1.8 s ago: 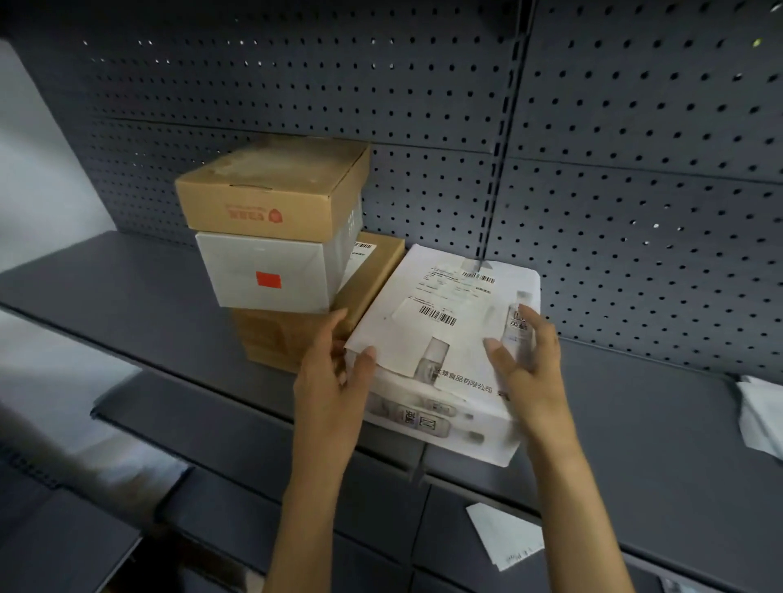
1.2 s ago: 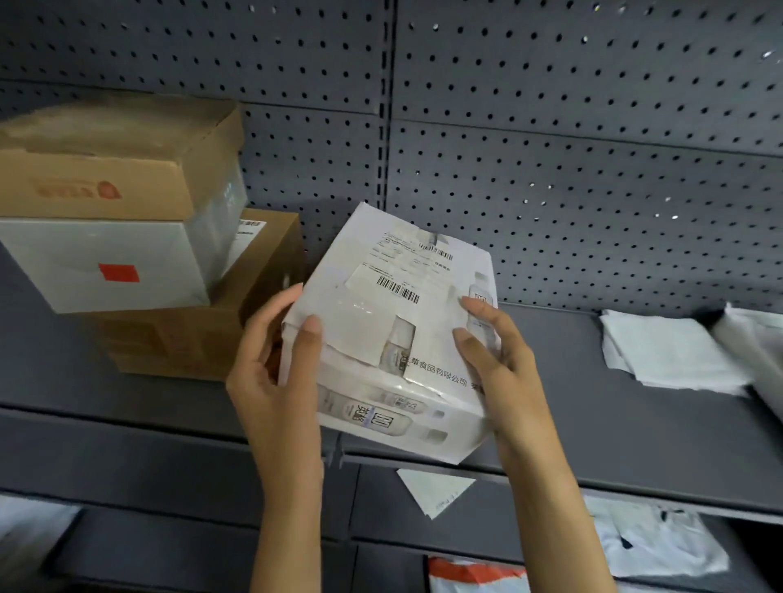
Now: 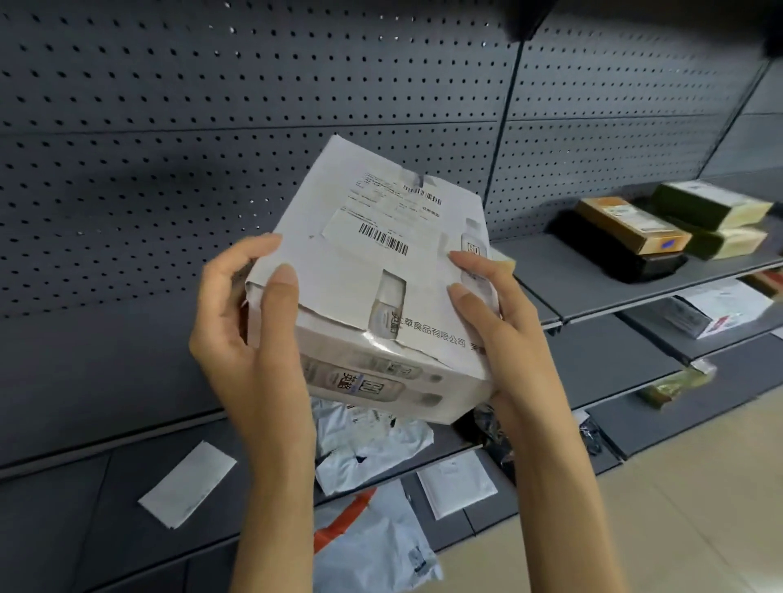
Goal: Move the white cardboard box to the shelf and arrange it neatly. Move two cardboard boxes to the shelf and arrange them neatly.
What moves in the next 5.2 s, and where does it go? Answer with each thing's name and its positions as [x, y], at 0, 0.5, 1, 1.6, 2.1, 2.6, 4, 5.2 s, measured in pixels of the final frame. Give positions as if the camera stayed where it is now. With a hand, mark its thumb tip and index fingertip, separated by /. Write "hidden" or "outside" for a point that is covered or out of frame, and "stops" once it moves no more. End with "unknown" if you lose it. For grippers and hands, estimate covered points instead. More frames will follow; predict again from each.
white printed cardboard box: [373, 281] [442, 242] [576, 250] [640, 241] [602, 234] [591, 240] [634, 232] hidden
left hand: [286, 275]/[281, 242] [381, 232]/[379, 191] [559, 233]/[565, 199] [604, 209]/[622, 195] [569, 205]/[585, 197] [550, 245]/[567, 234] [612, 236]/[621, 225] outside
right hand: [452, 287]/[450, 258] [518, 260]/[511, 226] [665, 270]/[655, 237] [715, 244]/[702, 226] [648, 233]/[640, 221] [620, 229]/[611, 221] [649, 220]/[635, 213] outside

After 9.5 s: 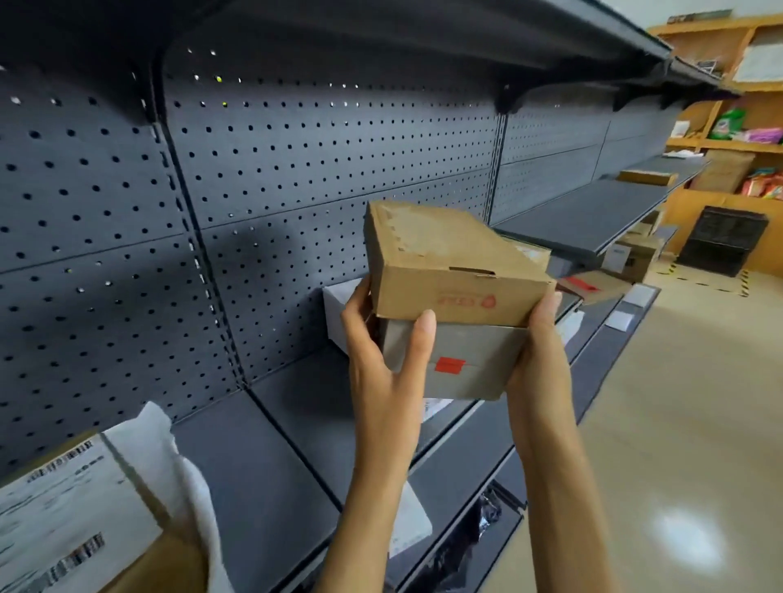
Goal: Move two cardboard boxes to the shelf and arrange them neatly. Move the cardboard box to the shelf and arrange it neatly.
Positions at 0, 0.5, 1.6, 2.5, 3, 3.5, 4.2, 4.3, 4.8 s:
stacked tan box and grey box with red sticker: [453, 318] [425, 277] [395, 279] stops

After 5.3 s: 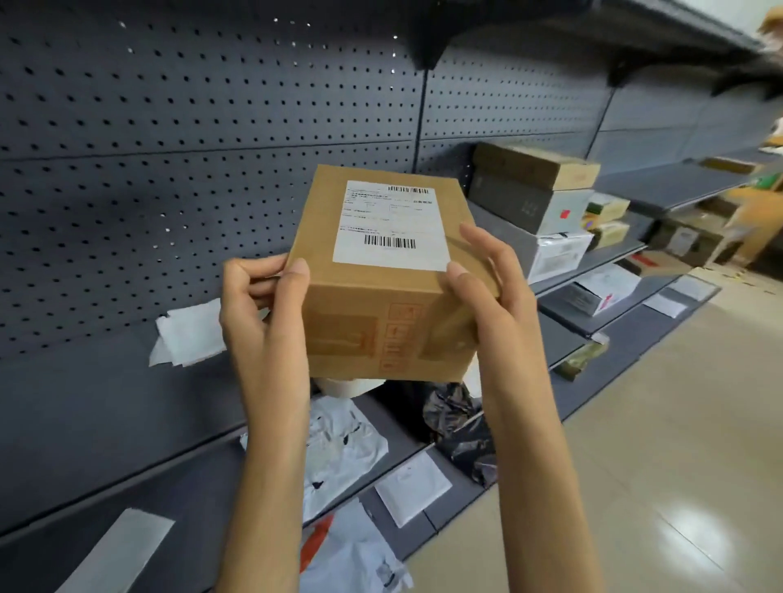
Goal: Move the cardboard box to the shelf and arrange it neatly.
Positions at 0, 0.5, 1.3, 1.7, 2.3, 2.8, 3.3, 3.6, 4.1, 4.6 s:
brown cardboard box with white label and red print: [389, 271] [676, 289] [726, 249] [690, 226] [598, 189] [563, 187] [543, 187] [542, 187] [545, 186] [554, 178]
left hand: [296, 262]/[295, 268] [633, 252]/[629, 254] [714, 213]/[713, 210] [715, 192]/[711, 190] [623, 163]/[620, 162] [625, 154]/[613, 153] [638, 176]/[610, 162] [640, 185]/[619, 166] [622, 184]/[597, 169] [634, 181]/[609, 159]
right hand: [453, 265]/[459, 223] outside outside outside [667, 164]/[666, 154] [639, 148]/[633, 144] [635, 156]/[630, 144] [629, 165]/[629, 151] [629, 168]/[632, 147] [637, 165]/[641, 145]

